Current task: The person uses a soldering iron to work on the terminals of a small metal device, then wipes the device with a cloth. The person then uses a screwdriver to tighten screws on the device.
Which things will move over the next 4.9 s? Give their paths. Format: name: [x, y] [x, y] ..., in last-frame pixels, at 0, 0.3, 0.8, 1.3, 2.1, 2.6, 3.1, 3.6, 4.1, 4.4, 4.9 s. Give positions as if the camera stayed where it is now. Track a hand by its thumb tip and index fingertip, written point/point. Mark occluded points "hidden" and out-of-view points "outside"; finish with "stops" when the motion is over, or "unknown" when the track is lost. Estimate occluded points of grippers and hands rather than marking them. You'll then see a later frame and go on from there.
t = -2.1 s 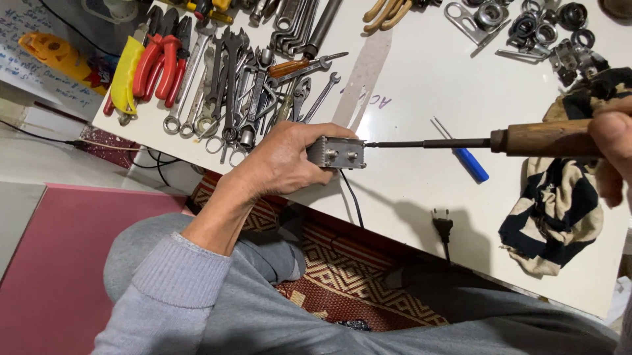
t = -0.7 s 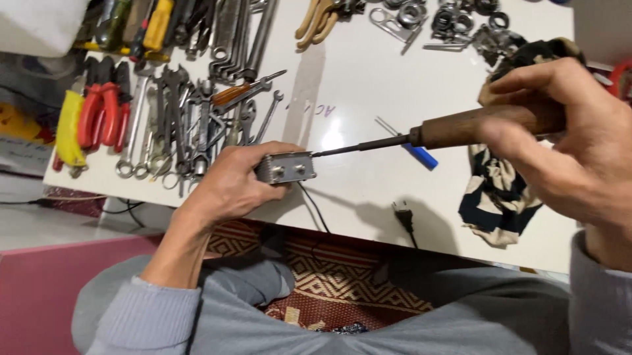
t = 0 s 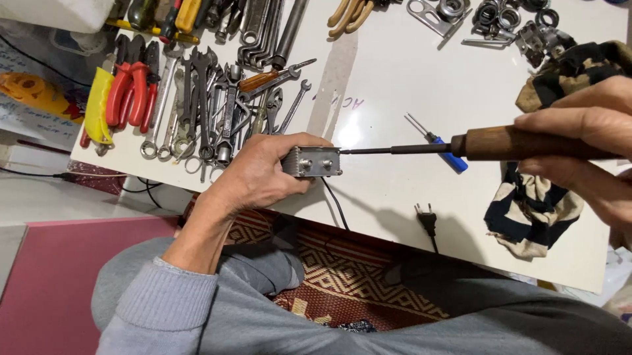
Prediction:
right hand: [527, 166]/[523, 115] [530, 125]/[511, 98] [516, 167]/[492, 117] [511, 155]/[505, 109] [492, 175]/[462, 128] [494, 161]/[478, 110] [488, 158]/[497, 113] [490, 170]/[482, 132] [480, 160]/[472, 117] [495, 169]/[498, 120] [499, 193]/[494, 130]

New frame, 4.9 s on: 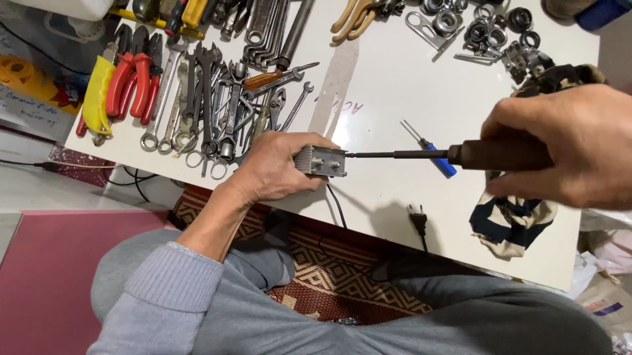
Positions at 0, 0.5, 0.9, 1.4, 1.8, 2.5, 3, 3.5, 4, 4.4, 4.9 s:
long wooden-handled screwdriver: [464, 155] [466, 152] [466, 149] [464, 155] [464, 156] [463, 143] [465, 140] [465, 149] [465, 149] [490, 172] [464, 189]
left hand: [319, 179]/[335, 148] [320, 179]/[334, 149] [322, 179]/[336, 151] [326, 180]/[335, 151] [320, 180]/[334, 149] [320, 179]/[333, 150] [322, 178]/[335, 149] [320, 179]/[334, 148] [329, 176]/[338, 146] [333, 184]/[340, 149] [344, 190]/[340, 149]
right hand: [490, 196]/[488, 139] [489, 182]/[496, 148] [489, 169]/[489, 136] [485, 175]/[477, 143] [495, 190]/[494, 145] [480, 165]/[488, 121] [492, 165]/[486, 111] [485, 171]/[481, 124] [479, 168]/[478, 126] [517, 204]/[515, 150] [490, 221]/[486, 171]

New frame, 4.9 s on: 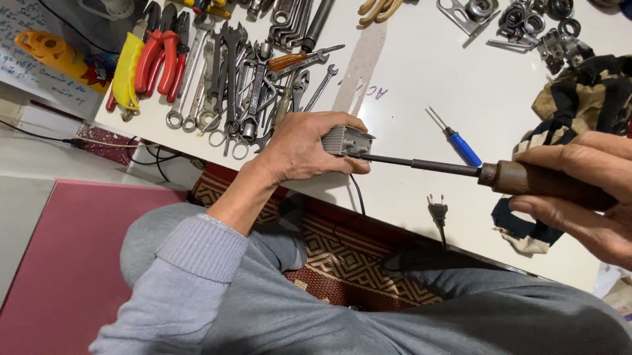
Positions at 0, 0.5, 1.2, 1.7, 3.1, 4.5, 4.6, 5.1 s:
right hand: [517, 207]/[516, 156] [513, 210]/[515, 159] [515, 211]/[516, 163] [518, 211]/[529, 159] [526, 199]/[542, 144] [528, 213]/[549, 149] [528, 208]/[545, 176] [523, 203]/[536, 150]

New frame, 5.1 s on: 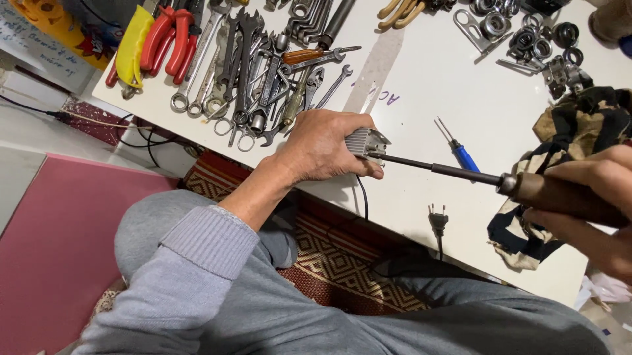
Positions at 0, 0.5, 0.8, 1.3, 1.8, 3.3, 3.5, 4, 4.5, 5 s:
right hand: [532, 221]/[550, 171] [536, 221]/[563, 165] [538, 208]/[542, 173] [538, 209]/[538, 195] [528, 225]/[526, 195] [548, 214]/[562, 159] [539, 216]/[534, 185] [542, 223]/[536, 168] [551, 227]/[562, 161] [542, 227]/[553, 171]

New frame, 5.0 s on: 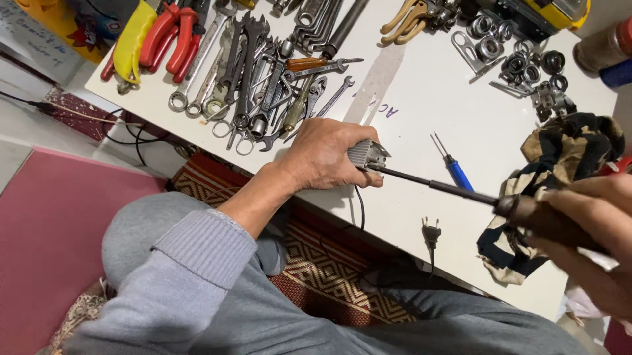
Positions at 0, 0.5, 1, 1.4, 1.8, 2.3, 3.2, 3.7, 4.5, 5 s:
small ribbed metal device with power cord: [367, 155] [367, 154] [366, 154] [370, 155] [368, 154] [369, 154] [397, 152] [412, 166] [402, 176] [398, 176]
long wooden-handled screwdriver: [508, 206] [504, 212] [504, 211] [509, 212] [510, 204] [506, 210] [494, 169] [467, 138] [446, 145] [481, 151]
left hand: [380, 183]/[371, 153] [380, 181]/[372, 151] [379, 182]/[371, 151] [382, 183]/[372, 153] [380, 183]/[370, 154] [382, 181]/[369, 151] [410, 184]/[407, 141] [437, 200]/[422, 137] [408, 217]/[408, 142] [400, 202]/[395, 159]
right hand: [537, 245]/[549, 192] [527, 255]/[542, 203] [530, 260]/[530, 201] [537, 237]/[529, 203] [542, 240]/[551, 189] [530, 247]/[532, 198] [478, 208]/[473, 192] [445, 165]/[446, 167] [413, 187]/[438, 171] [450, 202]/[467, 166]

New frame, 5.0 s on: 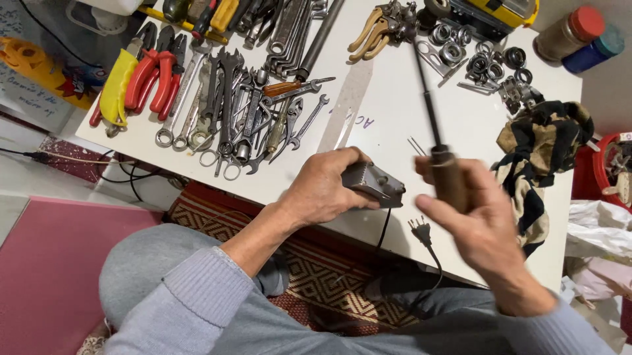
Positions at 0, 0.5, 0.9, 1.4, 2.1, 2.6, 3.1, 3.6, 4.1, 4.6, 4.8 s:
small ribbed metal device with power cord: [374, 184] [362, 159] [365, 163] [367, 170] [367, 168] [369, 174] [370, 178] stops
long wooden-handled screwdriver: [440, 153] [501, 227] [481, 228] [475, 228] [472, 229] [501, 211] [500, 221] [503, 223] [510, 224] [505, 221] [513, 221]
left hand: [379, 209]/[369, 169] [357, 163]/[354, 145] [368, 168]/[362, 146] [345, 175]/[372, 153] [346, 172]/[373, 149] [340, 183]/[377, 156] [340, 189]/[378, 161] [344, 187]/[380, 161] [348, 185]/[380, 164] stops
right hand: [419, 203]/[431, 168] [519, 261]/[516, 223] [498, 264]/[501, 220] [492, 261]/[495, 221] [482, 261]/[496, 222] [527, 244]/[532, 199] [521, 278]/[538, 221] [527, 260]/[541, 205] [530, 258]/[547, 210] [533, 252]/[537, 213] [532, 266]/[570, 223]

